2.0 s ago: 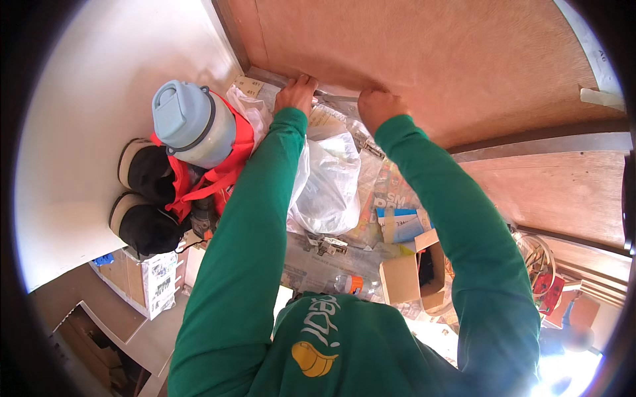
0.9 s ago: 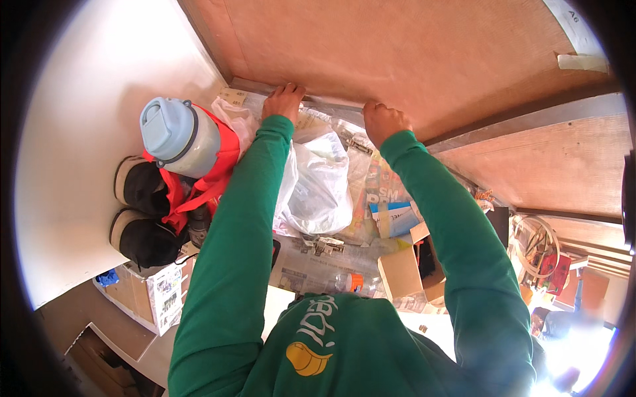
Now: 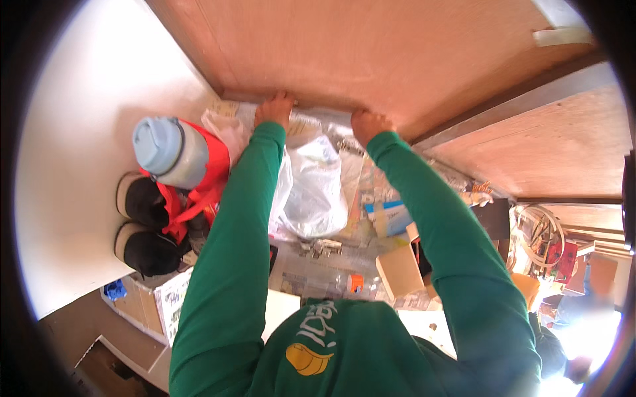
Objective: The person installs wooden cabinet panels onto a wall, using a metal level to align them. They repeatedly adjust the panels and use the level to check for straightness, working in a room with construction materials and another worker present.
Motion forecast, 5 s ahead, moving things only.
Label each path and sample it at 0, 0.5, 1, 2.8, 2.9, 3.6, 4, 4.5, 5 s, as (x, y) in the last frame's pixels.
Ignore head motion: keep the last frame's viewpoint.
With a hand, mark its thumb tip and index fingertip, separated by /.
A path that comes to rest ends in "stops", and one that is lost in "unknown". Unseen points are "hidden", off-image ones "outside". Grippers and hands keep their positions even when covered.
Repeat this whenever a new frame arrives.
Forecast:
flat steel ruler: (326, 112) (323, 107) (322, 114) (341, 124) (341, 125) (354, 126) (353, 127) (359, 127) (360, 128)
left hand: (286, 106)/(288, 100) (292, 109)/(291, 101) (287, 113)/(286, 105) (304, 124)/(303, 113) (303, 118)/(302, 106) (316, 119)/(314, 109) (311, 119)/(312, 110) (322, 120)/(322, 108) (319, 122)/(320, 113)
right hand: (360, 124)/(364, 121) (361, 112)/(362, 109) (360, 122)/(361, 125) (378, 137)/(378, 138) (376, 133)/(379, 134) (389, 136)/(390, 139) (387, 139)/(387, 142) (398, 141)/(398, 143) (398, 144)/(400, 145)

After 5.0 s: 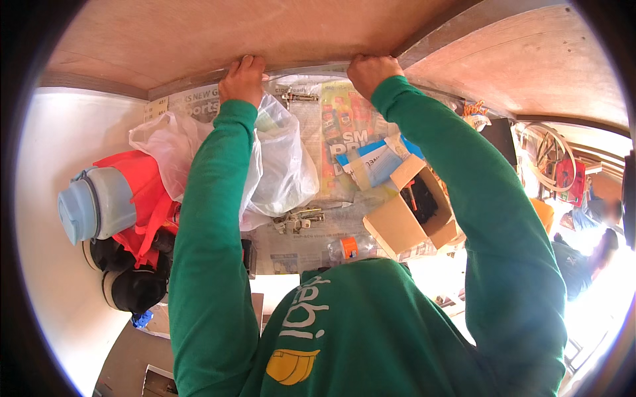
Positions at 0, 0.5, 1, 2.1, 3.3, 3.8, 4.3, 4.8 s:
flat steel ruler: (310, 67) (307, 65) (310, 69) (314, 64) (323, 65) (331, 66) (353, 71) (376, 63)
left hand: (261, 76)/(258, 66) (260, 74)/(257, 60) (255, 77)/(253, 65) (265, 74)/(266, 60) (286, 71)/(281, 62) (288, 66)/(291, 54) (309, 68)/(311, 62) (333, 68)/(333, 57)
right hand: (362, 73)/(365, 74) (359, 68)/(361, 71) (356, 73)/(360, 75) (361, 80)/(362, 83) (368, 68)/(367, 63) (376, 66)/(373, 61) (390, 66)/(391, 54) (424, 70)/(424, 64)

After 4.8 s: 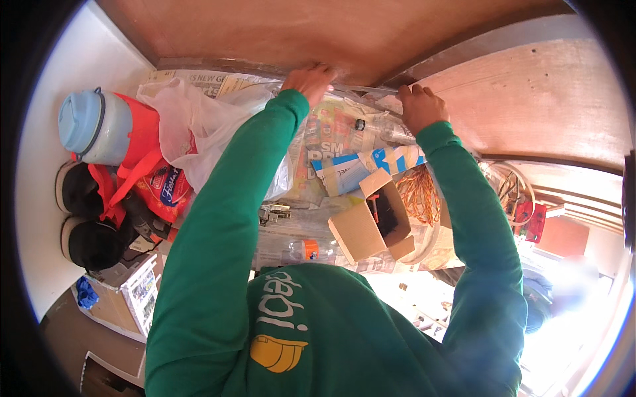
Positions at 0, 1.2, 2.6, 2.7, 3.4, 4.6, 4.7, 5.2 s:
flat steel ruler: (366, 89) (355, 84) (351, 85) (351, 84) (354, 84) (353, 86) (356, 87) (362, 93)
left hand: (327, 86)/(330, 77) (325, 89)/(325, 83) (312, 96)/(313, 88) (312, 95)/(313, 88) (327, 92)/(315, 93) (326, 91)/(318, 80) (326, 93)/(320, 83) (328, 90)/(324, 83)
right hand: (406, 102)/(406, 97) (395, 83)/(395, 77) (389, 82)/(391, 74) (389, 82)/(391, 74) (390, 83)/(391, 75) (388, 83)/(391, 76) (391, 85)/(394, 77) (402, 102)/(405, 99)

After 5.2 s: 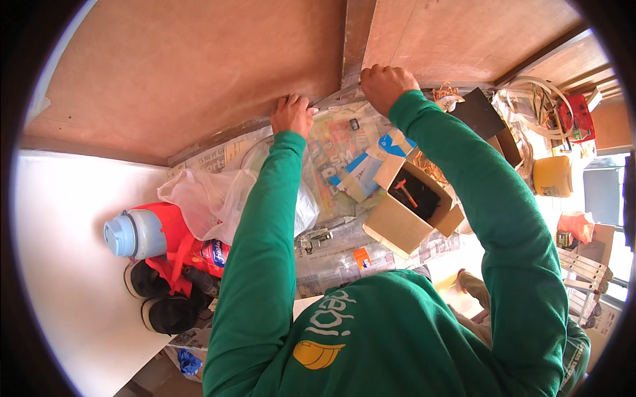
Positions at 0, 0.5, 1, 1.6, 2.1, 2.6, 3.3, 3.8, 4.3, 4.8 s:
right hand: (374, 82)/(376, 77) (372, 81)/(373, 76) (369, 85)/(370, 80) (373, 89)/(378, 86) (377, 92)/(379, 87) (378, 81)/(374, 74) (378, 87)/(380, 84) (374, 86)/(377, 84) (376, 90)/(377, 89) (361, 79)/(362, 77)

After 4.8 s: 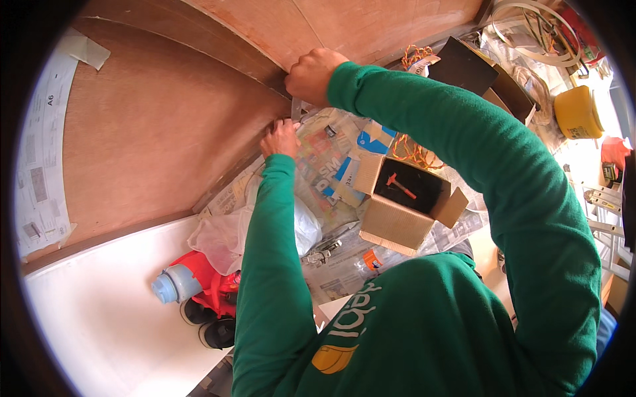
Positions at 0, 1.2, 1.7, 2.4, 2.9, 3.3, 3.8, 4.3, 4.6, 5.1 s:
flat steel ruler: (296, 107) (314, 97) (314, 107) (440, 61) (443, 80) (444, 126) (518, 220) (499, 158) (514, 146) hidden
left hand: (296, 127)/(288, 128) (289, 124)/(287, 123) (291, 130)/(286, 130) (307, 129)/(296, 130) (314, 133)/(312, 132) (295, 135)/(282, 133) (395, 276)/(394, 271) (406, 268)/(404, 261) (441, 255)/(432, 241) (565, 223)/(572, 200)
right hand: (308, 91)/(310, 87) (338, 80)/(343, 79) (338, 90)/(342, 88) (494, 85)/(495, 85) (492, 128)/(481, 127) (474, 168)/(470, 164) (506, 243)/(502, 237) (490, 174)/(487, 173) (503, 193)/(497, 191) (563, 154)/(551, 167)

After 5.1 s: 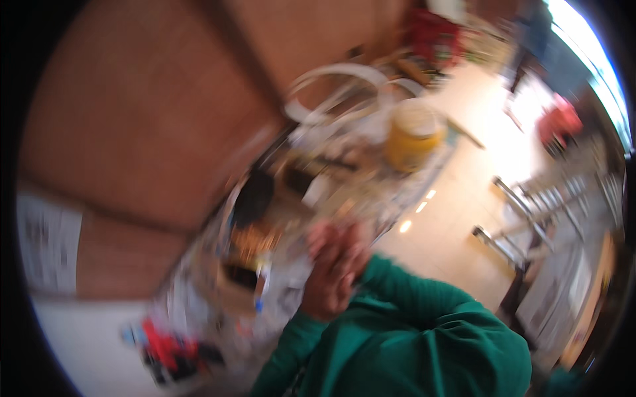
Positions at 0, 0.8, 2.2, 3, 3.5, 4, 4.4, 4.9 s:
left hand: (348, 273)/(354, 248) (428, 375)/(426, 375) (405, 354)/(412, 351) (360, 351)/(360, 348) (331, 357)/(337, 353) (278, 348)/(280, 349) (308, 327)/(309, 328) (379, 295)/(377, 296)
right hand: (342, 208)/(314, 230) (359, 371)/(356, 366) (355, 335)/(351, 324) (324, 302)/(325, 294) (301, 311)/(303, 302) (351, 337)/(357, 331) (393, 326)/(398, 323) (481, 304)/(483, 306)

